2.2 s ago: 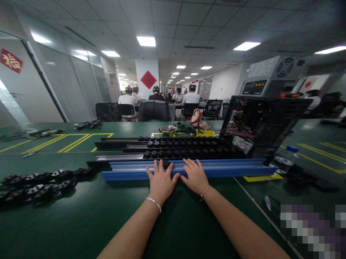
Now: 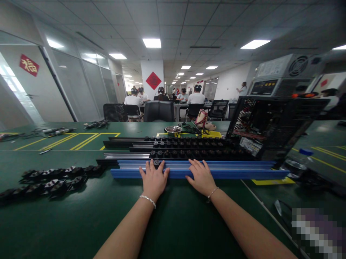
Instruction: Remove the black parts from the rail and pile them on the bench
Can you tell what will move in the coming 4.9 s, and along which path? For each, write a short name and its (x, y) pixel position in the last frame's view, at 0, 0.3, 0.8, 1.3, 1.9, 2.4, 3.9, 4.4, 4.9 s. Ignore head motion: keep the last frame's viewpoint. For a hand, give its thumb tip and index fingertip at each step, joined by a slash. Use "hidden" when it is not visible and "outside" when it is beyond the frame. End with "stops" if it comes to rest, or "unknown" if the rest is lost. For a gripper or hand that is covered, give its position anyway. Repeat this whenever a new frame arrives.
black plastic part: (157, 163) (156, 163) (154, 163) (151, 163) (147, 162) (144, 162) (135, 163) stops
left hand: (168, 169)/(163, 161) (167, 169)/(162, 161) (160, 166)/(160, 160) (157, 165)/(157, 160) (154, 165)/(153, 160) (150, 164)/(150, 160) (141, 162)/(141, 160) stops

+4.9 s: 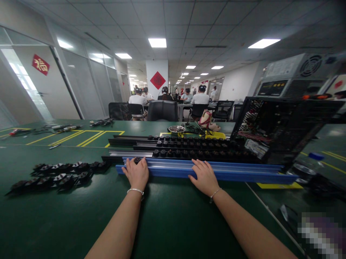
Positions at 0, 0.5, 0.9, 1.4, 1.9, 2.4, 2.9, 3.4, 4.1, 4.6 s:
black plastic part: (137, 160) (137, 161) (137, 160) (135, 160) (133, 160) (132, 160) (131, 161) (130, 161) (125, 160) (121, 161)
left hand: (144, 160)/(144, 159) (144, 161)/(143, 158) (143, 160)/(143, 158) (142, 160)/(141, 157) (139, 160)/(139, 158) (139, 160)/(139, 158) (139, 160)/(138, 158) (137, 160)/(136, 158) (132, 159)/(132, 160) (128, 158)/(127, 158)

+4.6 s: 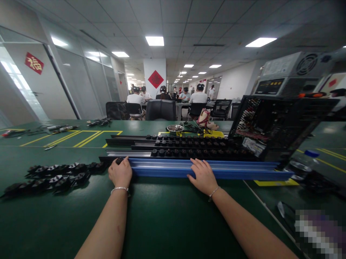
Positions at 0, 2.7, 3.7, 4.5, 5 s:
black plastic part: (119, 161) hidden (87, 180) stops
long black rail: (195, 156) (192, 156) (190, 151) (199, 173) (204, 186)
black plastic part: (154, 153) (154, 153) (156, 144) (159, 165) (162, 177)
black plastic part: (161, 153) (161, 153) (163, 144) (169, 166) (172, 178)
left hand: (126, 159)/(125, 158) (118, 158)/(126, 156) (118, 148)/(119, 146) unknown
right hand: (189, 175)/(190, 170) (188, 173)/(189, 169) (189, 154)/(189, 151) (209, 174)/(208, 172) (212, 188)/(210, 187)

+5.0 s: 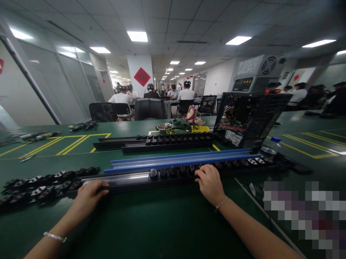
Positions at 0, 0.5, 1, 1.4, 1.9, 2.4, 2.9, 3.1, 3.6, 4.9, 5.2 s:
long black rail: (191, 176) (192, 170) (190, 164) stops
black plastic part: (154, 173) (159, 168) (160, 163) (164, 164) (164, 164) (159, 163) (155, 163) (152, 163) (147, 163) (134, 165) (132, 165)
black plastic part: (163, 173) (167, 167) (168, 162) (171, 164) stops
left hand: (107, 189)/(106, 187) (118, 181)/(119, 179) (125, 171)/(126, 169) (133, 172)/(132, 167) (166, 163)/(163, 158) (160, 164)/(156, 156) (156, 164)/(152, 157) (153, 163)/(149, 157) (147, 163)/(143, 157) (137, 165)/(130, 166) (135, 164)/(128, 166)
right hand: (199, 177)/(197, 176) (198, 170)/(196, 169) (196, 165)/(195, 165) (182, 165)/(181, 165) (176, 169)/(174, 168) stops

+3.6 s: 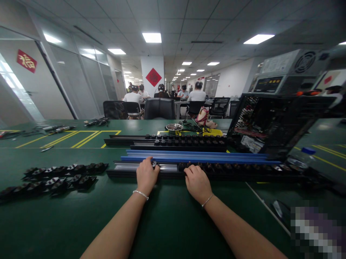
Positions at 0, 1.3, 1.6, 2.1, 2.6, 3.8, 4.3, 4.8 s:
black plastic part: (155, 165) (142, 166) (140, 165) (135, 166) (130, 166) (124, 166) (122, 165) (120, 165)
left hand: (155, 165)/(152, 158) (145, 166)/(138, 166) (143, 165)/(136, 166) (139, 165)/(132, 166) (135, 165)/(128, 166) (127, 165)/(122, 166) (125, 164)/(120, 166) (124, 164)/(118, 166)

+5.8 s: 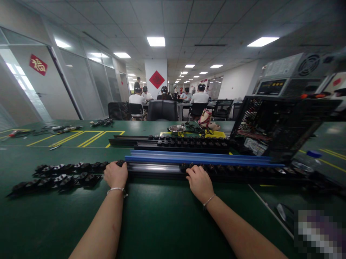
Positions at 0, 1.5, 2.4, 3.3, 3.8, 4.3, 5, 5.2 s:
black plastic part: (121, 163) (112, 162) (102, 158) (112, 157) stops
black plastic part: (183, 168) (183, 168) (183, 168) (183, 168) (182, 166) (179, 166) (177, 166) (175, 166)
left hand: (125, 163)/(118, 164) (118, 160)/(113, 162) (104, 154)/(100, 156) (180, 166)/(177, 161) (185, 168)/(181, 162) (180, 168)/(177, 164) (178, 168)/(174, 162) (176, 168)/(173, 162)

